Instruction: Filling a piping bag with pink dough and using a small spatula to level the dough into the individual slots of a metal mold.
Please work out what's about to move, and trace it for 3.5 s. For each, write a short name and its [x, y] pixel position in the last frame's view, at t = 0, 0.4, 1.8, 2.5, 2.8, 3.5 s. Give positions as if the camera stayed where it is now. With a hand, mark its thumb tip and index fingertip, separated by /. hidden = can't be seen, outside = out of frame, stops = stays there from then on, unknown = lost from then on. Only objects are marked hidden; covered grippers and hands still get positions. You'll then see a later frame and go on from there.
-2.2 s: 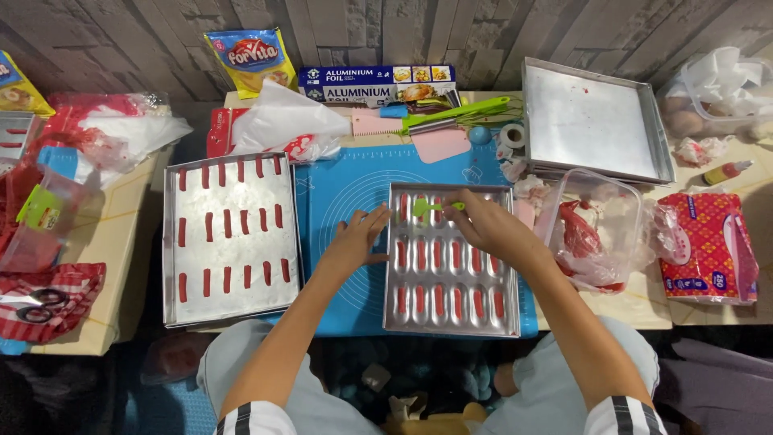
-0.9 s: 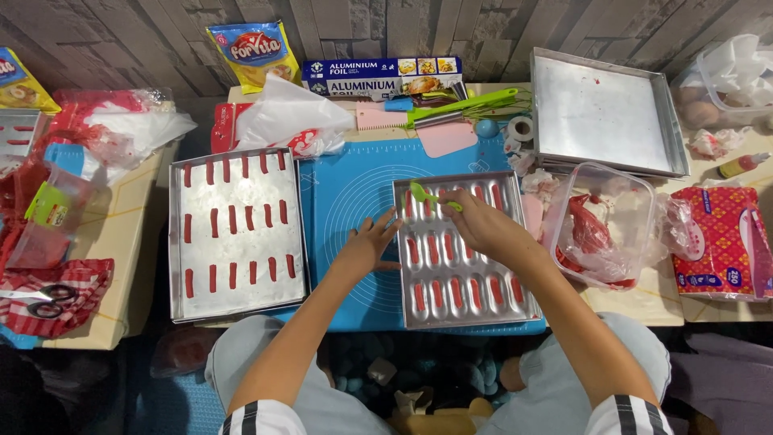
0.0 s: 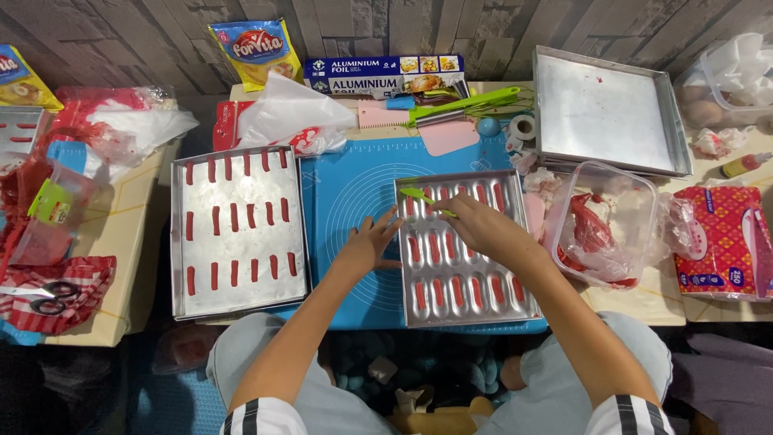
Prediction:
small green spatula: [429, 201] [430, 217] [442, 218] [442, 216] [441, 198] [458, 192]
left hand: [401, 267]/[400, 218] [401, 264]/[401, 219] [391, 265]/[393, 233] stops
right hand: [447, 219]/[443, 206] [448, 223]/[443, 217] [458, 222]/[453, 217] [459, 216]/[455, 209] [459, 212]/[456, 204] [478, 198]/[474, 193]

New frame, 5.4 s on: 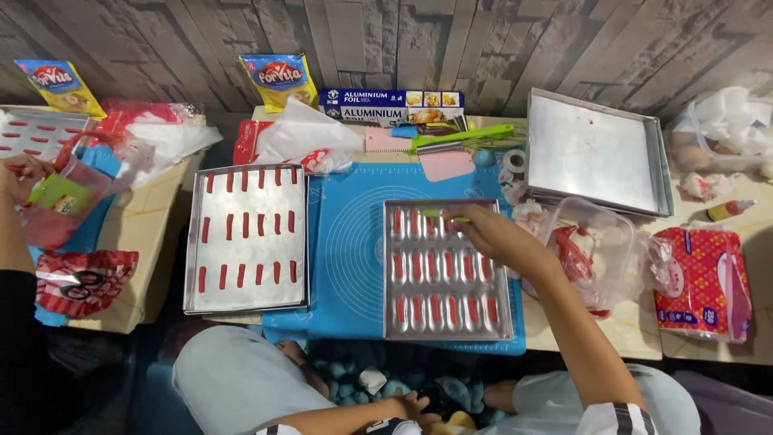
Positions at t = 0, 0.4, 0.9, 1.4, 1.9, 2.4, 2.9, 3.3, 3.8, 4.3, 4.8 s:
small green spatula: [446, 216] [463, 242] [450, 238] [452, 230] [451, 248] [446, 246] [462, 243] [463, 227] [463, 227] [465, 241] [483, 240]
right hand: [457, 226]/[454, 219] [482, 261]/[474, 252] [468, 261]/[464, 256] [472, 253]/[467, 244] [473, 265]/[467, 257] [463, 265]/[459, 258] [479, 255]/[471, 244] [480, 249]/[470, 235] [479, 248]/[471, 236] [474, 260]/[471, 252] [495, 253]/[488, 244]

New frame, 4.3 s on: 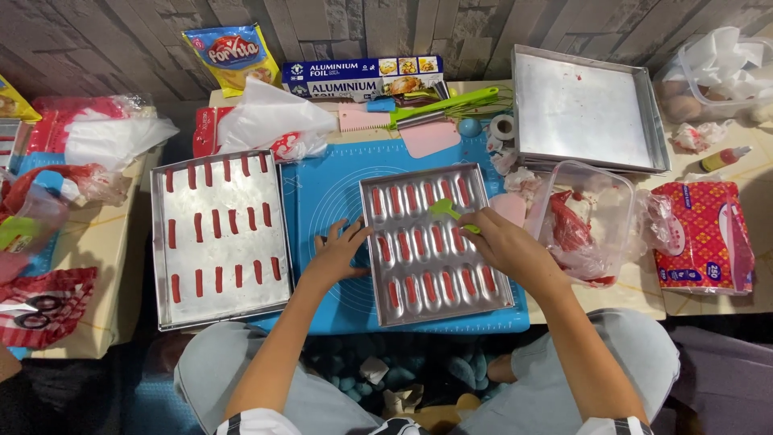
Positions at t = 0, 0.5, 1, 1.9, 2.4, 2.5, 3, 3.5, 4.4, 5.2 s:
small green spatula: [455, 216] [475, 212] [474, 210] [467, 197] [464, 198] [467, 199] [486, 198] [498, 203] stops
right hand: [468, 235]/[464, 226] [489, 225]/[481, 217] [487, 223]/[480, 214] [487, 221]/[475, 208] [483, 222]/[473, 209] [487, 220]/[477, 208] [506, 212]/[496, 202] [522, 205]/[514, 198] stops

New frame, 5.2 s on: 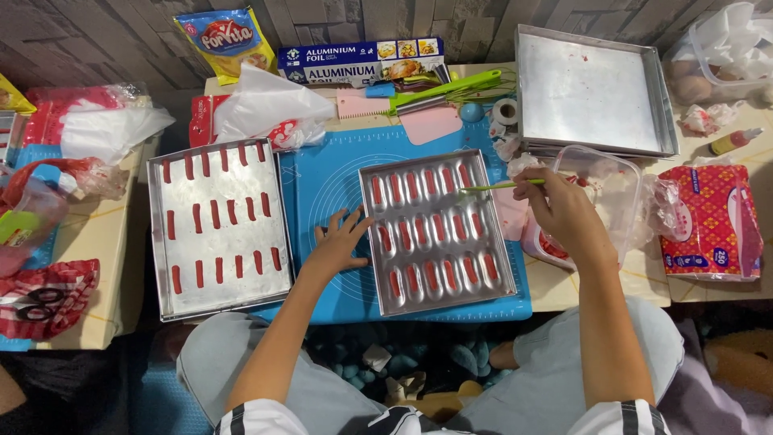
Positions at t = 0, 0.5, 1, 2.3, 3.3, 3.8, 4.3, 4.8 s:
small green spatula: [501, 185] [496, 188] [502, 185] [397, 238] [405, 232] [408, 251] [409, 246] [420, 226]
slotted metal mold tray: [436, 231] [435, 230] [438, 231] [432, 209] stops
left hand: [366, 261]/[373, 220] [366, 260]/[372, 220] [366, 262]/[372, 221] [379, 241]/[361, 201] stops
right hand: [529, 187]/[518, 178] [523, 188]/[516, 180] [518, 179]/[513, 176] [406, 268]/[407, 257] [412, 259]/[408, 247] [417, 269]/[414, 261] [416, 257]/[416, 253] [432, 244]/[425, 239]

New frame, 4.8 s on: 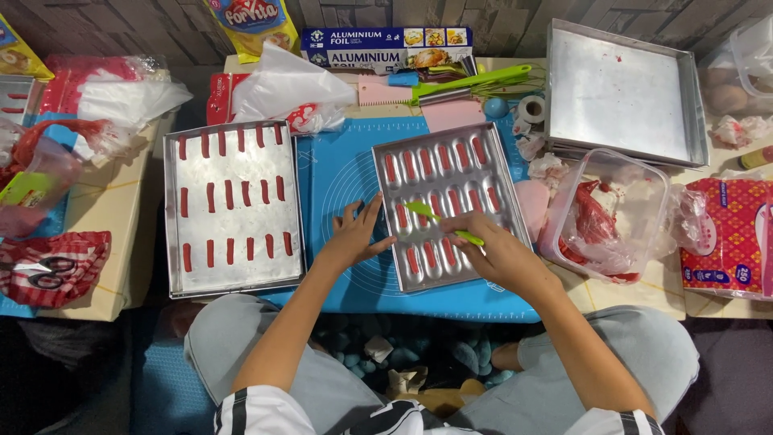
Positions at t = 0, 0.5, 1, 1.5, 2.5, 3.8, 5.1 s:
small green spatula: [443, 222] [454, 212] [458, 229] [446, 235] [454, 214] [487, 199] [484, 217]
right hand: [455, 241]/[447, 236] [462, 236]/[455, 228] [472, 241]/[466, 235] [455, 248]/[453, 243] [466, 234]/[459, 226] [503, 212]/[494, 208] [499, 223]/[494, 216]

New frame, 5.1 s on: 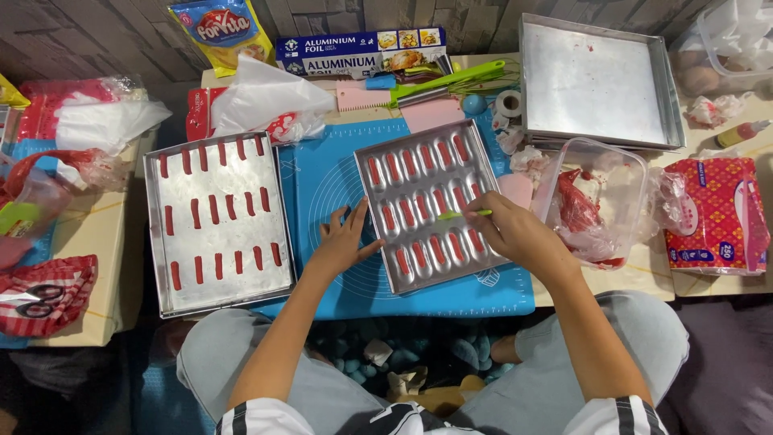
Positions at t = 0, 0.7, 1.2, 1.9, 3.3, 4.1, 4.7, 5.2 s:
small green spatula: [464, 214] [492, 205] [484, 205] [506, 199] [422, 266] [439, 254] [464, 239] [453, 241]
slotted metal mold tray: [436, 205] [437, 205] [437, 205] [437, 205] [416, 184] stops
right hand: [478, 218]/[474, 212] [508, 205]/[502, 201] [497, 208]/[489, 203] [522, 193]/[515, 193] [430, 274]/[431, 274] [444, 263]/[445, 258] [470, 243]/[472, 238] [457, 249]/[456, 248]

